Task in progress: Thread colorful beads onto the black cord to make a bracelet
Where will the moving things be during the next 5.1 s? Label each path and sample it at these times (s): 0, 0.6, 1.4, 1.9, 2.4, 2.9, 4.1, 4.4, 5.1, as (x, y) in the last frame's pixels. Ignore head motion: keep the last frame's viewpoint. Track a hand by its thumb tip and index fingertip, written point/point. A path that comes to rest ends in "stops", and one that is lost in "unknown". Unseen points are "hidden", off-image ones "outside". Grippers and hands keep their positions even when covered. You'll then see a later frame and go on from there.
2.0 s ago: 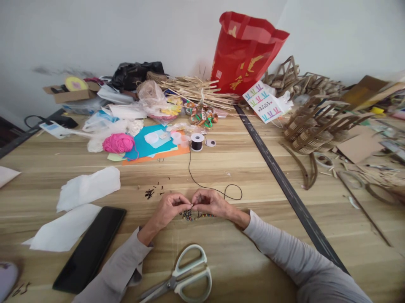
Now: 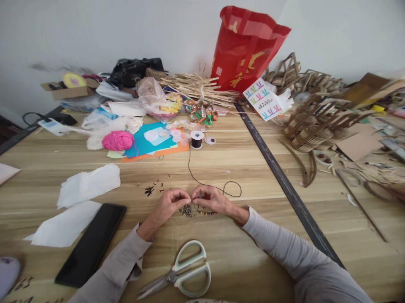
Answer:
left hand: (191, 201)/(189, 203) (192, 201)/(189, 203) (192, 200)/(190, 203) (192, 201)/(190, 204) (192, 201)/(190, 205) (186, 207)/(186, 206) (192, 214)/(194, 215) (188, 206)/(192, 209) (178, 207)/(179, 210)

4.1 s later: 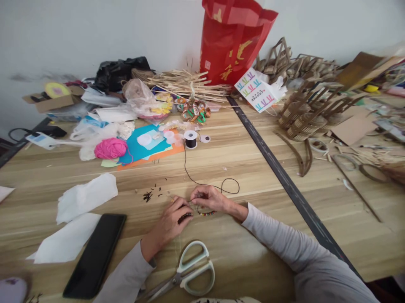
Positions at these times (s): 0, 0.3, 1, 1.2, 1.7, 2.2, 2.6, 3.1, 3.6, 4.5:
small bead: hidden hidden hidden hidden (180, 212) (180, 205) (186, 201) (186, 201) (188, 204) (188, 205)
left hand: (191, 216)/(194, 217) (187, 210)/(191, 211) (177, 211)/(179, 214) (177, 214)/(179, 216) (177, 212)/(180, 216) (177, 206)/(179, 208) (184, 202)/(185, 202) (185, 204)/(186, 202) (188, 206)/(189, 205) (187, 206)/(188, 206)

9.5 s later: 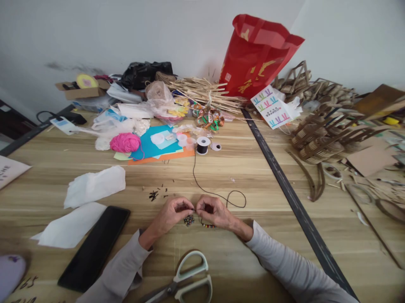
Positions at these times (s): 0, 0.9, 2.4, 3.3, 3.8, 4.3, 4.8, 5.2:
left hand: (194, 212)/(193, 211) (194, 213)/(195, 212) (194, 211)/(193, 213) (192, 209)/(191, 211) (190, 209)/(191, 209) (183, 212)/(186, 215) (183, 213)/(185, 218) (187, 207)/(187, 208)

